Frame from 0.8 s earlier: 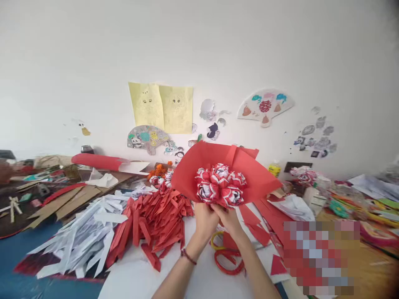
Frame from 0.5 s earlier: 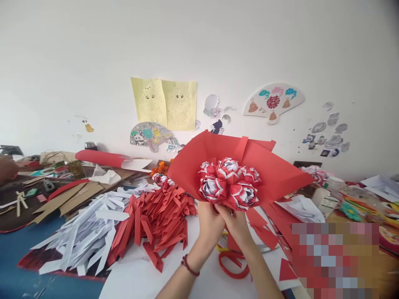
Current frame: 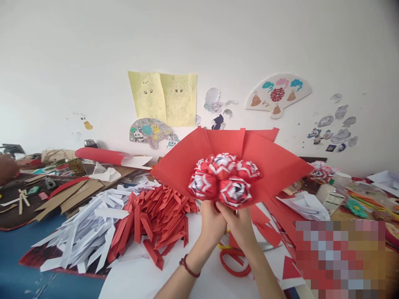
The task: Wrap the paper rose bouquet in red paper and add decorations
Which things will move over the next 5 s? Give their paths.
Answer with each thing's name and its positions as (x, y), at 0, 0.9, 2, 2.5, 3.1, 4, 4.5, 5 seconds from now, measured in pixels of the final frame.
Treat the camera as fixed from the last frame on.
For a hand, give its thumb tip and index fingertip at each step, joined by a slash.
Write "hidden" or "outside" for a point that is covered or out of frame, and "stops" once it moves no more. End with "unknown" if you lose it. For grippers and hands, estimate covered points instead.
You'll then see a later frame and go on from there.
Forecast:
paper rose bouquet in red wrapping: (226, 175) (227, 177) (230, 177) (229, 170) (224, 171) (247, 173) (250, 174) (252, 174)
right hand: (217, 200)/(217, 197) (218, 199)/(218, 188) (221, 198)/(221, 197) (223, 185)/(219, 181) (224, 185)/(219, 184) unknown

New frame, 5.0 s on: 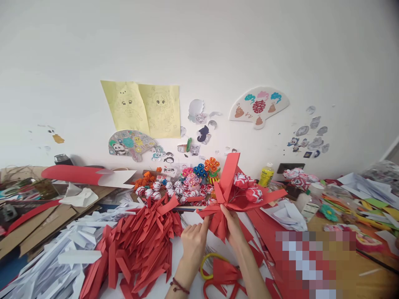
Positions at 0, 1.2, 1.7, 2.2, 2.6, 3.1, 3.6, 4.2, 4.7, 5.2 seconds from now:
paper rose bouquet in red wrapping: (234, 196) (232, 199) (229, 196) (231, 194) (233, 194) (221, 196) (221, 195) (211, 192) (214, 191) (193, 196)
left hand: (200, 225)/(208, 220) (206, 224)/(210, 231) (208, 227)/(210, 238) (208, 228)/(211, 239) (209, 228)/(213, 231) (202, 218)/(205, 211) (206, 219)/(206, 208) (202, 216)/(205, 208) (203, 217)/(207, 213) (203, 214)/(203, 210)
right hand: (222, 206)/(224, 210) (221, 214)/(222, 210) (218, 216)/(222, 206) (219, 208)/(219, 204) (222, 207)/(223, 209) (213, 214)/(212, 209) (214, 214)/(210, 210) (214, 214)/(210, 210) (220, 214)/(216, 208) (209, 214)/(206, 205)

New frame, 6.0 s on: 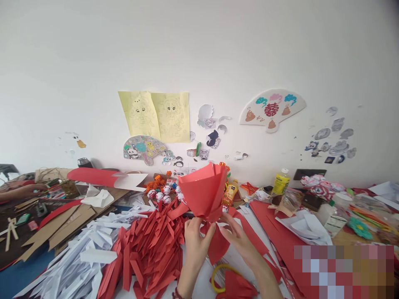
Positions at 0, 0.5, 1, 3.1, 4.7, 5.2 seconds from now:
paper rose bouquet in red wrapping: (206, 199) (214, 200) (235, 202) (225, 202) hidden (225, 221)
small folded red paper piece: (237, 284) (237, 284) (237, 284) (237, 284) hidden outside
left hand: (213, 223)/(211, 221) (211, 230)/(211, 226) (206, 220)/(211, 221) (218, 231)/(220, 217) (249, 290)/(249, 290) outside/(251, 298)
right hand: (222, 226)/(218, 213) (215, 231)/(211, 225) (231, 222)/(226, 218) (231, 217)/(229, 214) unknown

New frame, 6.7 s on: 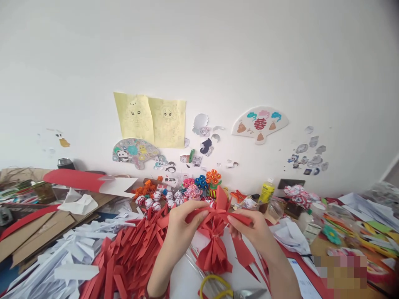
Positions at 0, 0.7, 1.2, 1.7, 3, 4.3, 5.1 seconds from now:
small folded red paper piece: (199, 215) (198, 205) (209, 210) (206, 212) (203, 213) (203, 213) (198, 221)
small folded red paper piece: (240, 218) (236, 207) (232, 209) (218, 207) (219, 209) (235, 207) (242, 232)
left hand: (206, 210)/(210, 208) (201, 201)/(208, 196) (209, 209)/(215, 209) (206, 207)/(211, 210) (205, 207)/(211, 208) (202, 207)/(208, 204) (198, 214)/(206, 217)
right hand: (228, 216)/(228, 228) (226, 206)/(228, 220) (222, 209)/(224, 222) (216, 207)/(211, 198) (218, 210)/(214, 202) (242, 206)/(240, 208) (250, 228)/(253, 237)

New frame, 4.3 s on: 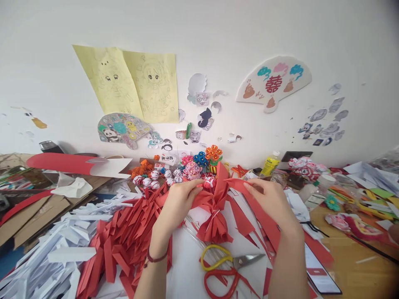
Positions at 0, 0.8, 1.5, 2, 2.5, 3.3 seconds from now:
small folded red paper piece: (201, 194) (196, 202) hidden hidden hidden (181, 288)
small folded red paper piece: (238, 185) (244, 209) (277, 238) (243, 233) stops
long red paper sheet: hidden hidden (267, 214) (260, 207) (266, 216) (243, 294)
left hand: (200, 187)/(207, 184) (196, 195)/(205, 197) (231, 286)/outside (193, 237)/(196, 235) (183, 243)/(188, 240) (161, 296)/(175, 282)
right hand: (246, 184)/(243, 186) (253, 204)/(257, 214) (287, 234)/(284, 240) (246, 220)/(248, 217) (269, 209)/(271, 209) outside

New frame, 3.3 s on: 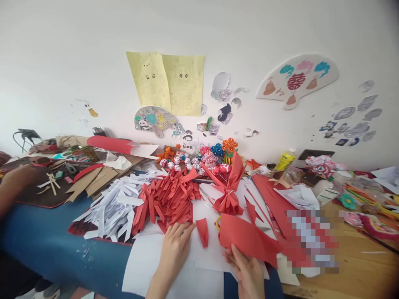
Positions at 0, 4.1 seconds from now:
long red paper sheet: (249, 239) (259, 245)
right hand: (233, 246)/(234, 247) (240, 239)/(251, 228)

